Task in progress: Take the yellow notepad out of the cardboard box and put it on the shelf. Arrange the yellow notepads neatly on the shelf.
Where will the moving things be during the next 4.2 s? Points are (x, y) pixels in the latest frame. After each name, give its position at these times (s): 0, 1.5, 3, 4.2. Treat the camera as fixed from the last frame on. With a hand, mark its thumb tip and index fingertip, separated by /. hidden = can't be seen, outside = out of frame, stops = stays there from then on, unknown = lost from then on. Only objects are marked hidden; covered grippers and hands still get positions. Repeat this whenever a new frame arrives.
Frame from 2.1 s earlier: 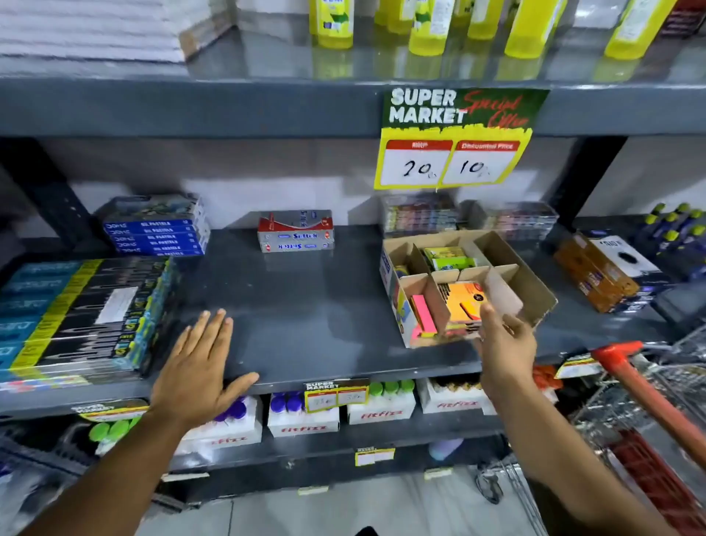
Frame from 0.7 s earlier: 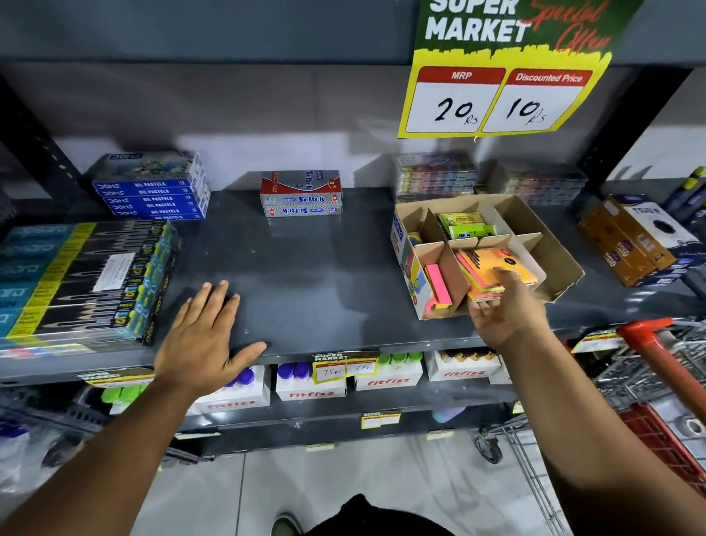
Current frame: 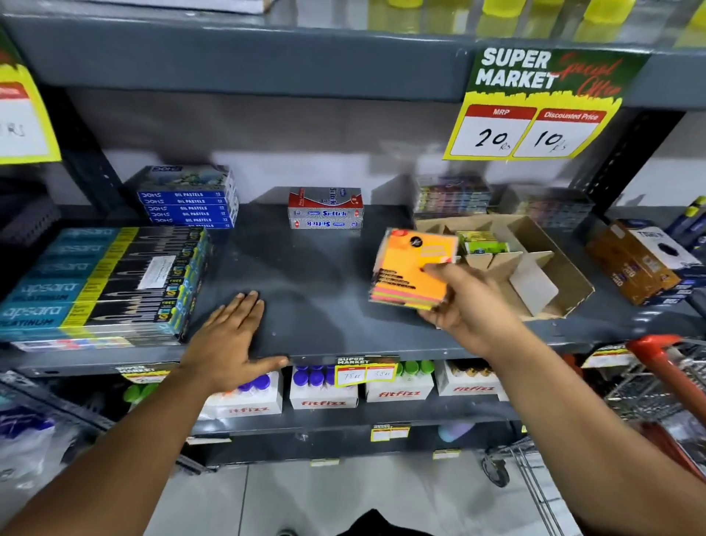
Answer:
orange notepad: (415, 264) (364, 299) (295, 316) (295, 316)
pink notepad: hidden hidden (362, 304) (304, 259)
left hand: (285, 357)/(259, 299) (284, 359)/(256, 294) (285, 359)/(245, 292) (285, 364)/(246, 292)
right hand: (419, 272)/(417, 269) (342, 314)/(389, 273) (342, 314)/(386, 286) (312, 244)/(316, 244)

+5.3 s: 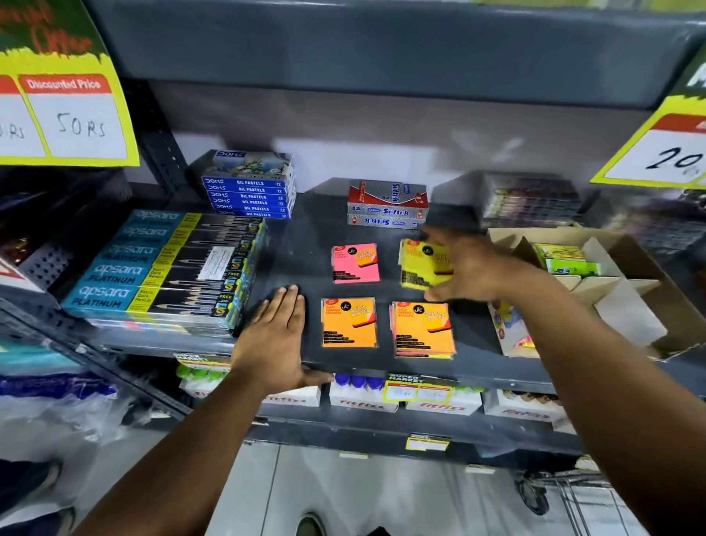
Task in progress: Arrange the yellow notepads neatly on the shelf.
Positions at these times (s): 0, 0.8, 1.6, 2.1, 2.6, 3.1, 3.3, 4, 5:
orange notepad: (422, 328) (423, 328) (396, 306) (347, 321) stops
pink notepad: hidden hidden (419, 346) (419, 346) (419, 332) (382, 245) (351, 250) (351, 266) (351, 266)
yellow notepad: hidden hidden hidden hidden hidden (420, 332) (420, 332) (420, 332) (412, 264)
right hand: (425, 298)/(422, 225) (418, 326)/(410, 263) (398, 340)/(389, 255) (354, 347)/(351, 265) (425, 361)/(410, 282) (384, 280)/(382, 206) (359, 279)/(354, 217) (422, 362)/(405, 290) (421, 291)/(407, 226)

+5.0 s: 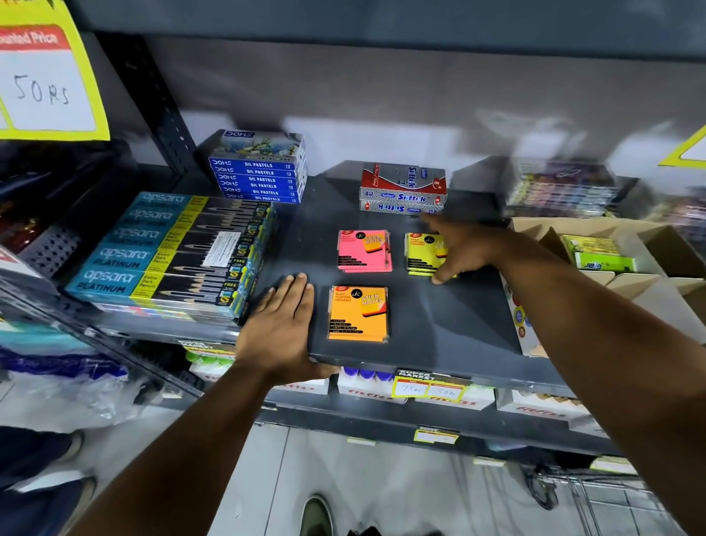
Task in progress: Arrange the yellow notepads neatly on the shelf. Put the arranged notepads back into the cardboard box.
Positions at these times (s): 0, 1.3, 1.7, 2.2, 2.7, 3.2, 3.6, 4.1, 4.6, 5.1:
orange notepad: (359, 313) (359, 313) (359, 313) (359, 313) (359, 313) (359, 313) (355, 340) (356, 342) (394, 394) (597, 378)
pink notepad: (364, 250) (364, 250) (354, 268) (344, 309) (346, 332) (355, 330) (356, 332) (358, 336) hidden hidden
yellow notepad: (427, 253) (358, 245) (360, 245) (351, 274) (352, 298) (354, 300) (358, 301) (362, 304) (396, 351) (606, 324)
left hand: (344, 362)/(307, 278) (340, 361)/(308, 276) (340, 363)/(308, 277) (341, 364)/(306, 277) (340, 369)/(306, 279) (297, 285)/(320, 282) (317, 283)/(363, 291) (327, 289)/(350, 309) (365, 358)/(386, 349) (578, 318)/(579, 313)
right hand: (435, 282)/(424, 212) (372, 273)/(365, 231) (371, 278)/(366, 242) (370, 311)/(359, 270) (363, 347)/(357, 271) (394, 306)/(393, 321) (376, 306)/(366, 301) (385, 322)/(367, 318) (421, 373)/(403, 353) (668, 353)/(652, 334)

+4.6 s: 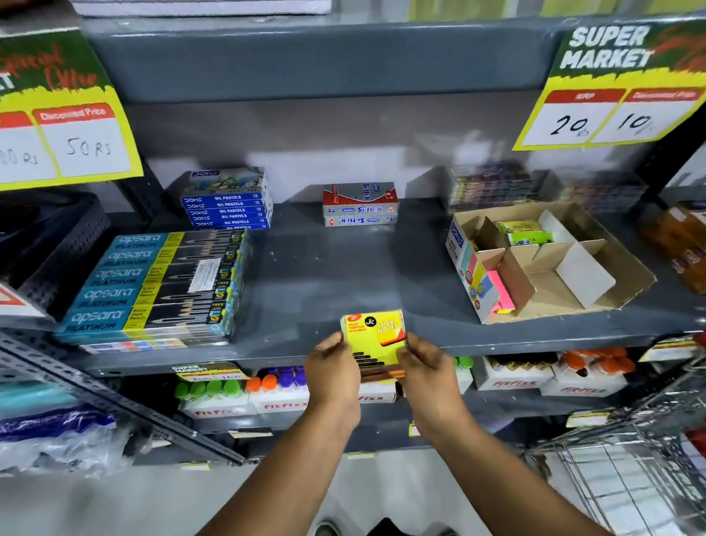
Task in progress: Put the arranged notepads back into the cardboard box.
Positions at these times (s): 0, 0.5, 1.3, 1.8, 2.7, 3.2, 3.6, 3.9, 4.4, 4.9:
orange notepad: (379, 376) (536, 324) hidden hidden hidden hidden hidden hidden hidden hidden
yellow notepad: (375, 338) (531, 281) (595, 309) (557, 279) (551, 284) (552, 278) (550, 281) (554, 284) stops
left hand: (350, 349)/(366, 336) (510, 279)/(510, 275) (555, 292)/(553, 289) (413, 298)/(405, 293) (495, 335)/(489, 318) (587, 331)/(558, 298) (580, 324)/(554, 293) (582, 323)/(562, 302) (595, 319)/(545, 287) (619, 286)/(553, 278)
right hand: (400, 352)/(381, 337) (577, 292)/(564, 281) (579, 328)/(580, 323) (546, 287)/(556, 297) (540, 308)/(587, 281) (580, 294)/(571, 289) (573, 291)/(564, 291) (578, 299)/(566, 302) (577, 297)/(563, 291) (566, 293)/(564, 288)

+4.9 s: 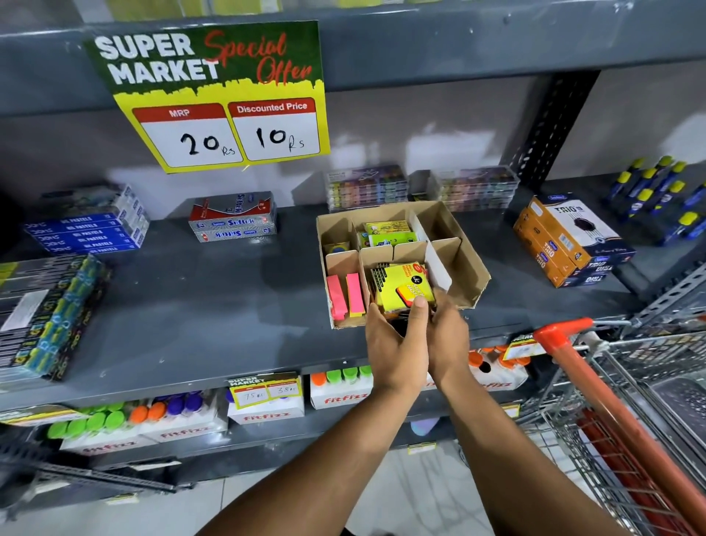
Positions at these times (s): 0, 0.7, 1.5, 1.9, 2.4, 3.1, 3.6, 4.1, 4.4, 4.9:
yellow notepad: (402, 286) (393, 283) (395, 281) (394, 280) (393, 280) (393, 278) (393, 278) (387, 279) stops
left hand: (426, 294)/(394, 286) (406, 296)/(386, 289) (381, 299)/(383, 301) (363, 324)/(353, 300) (368, 328)/(364, 304) (382, 336)/(375, 308) (384, 342)/(380, 319) (384, 348)/(380, 327) (386, 346)/(379, 322) (385, 347)/(381, 318)
right hand: (412, 299)/(419, 293) (397, 307)/(414, 281) (402, 314)/(429, 282) (389, 312)/(432, 279) (388, 308)/(433, 279) (413, 297)/(424, 277) (416, 295)/(424, 281) (409, 279)/(407, 272) (409, 273)/(406, 282) (404, 275)/(403, 287)

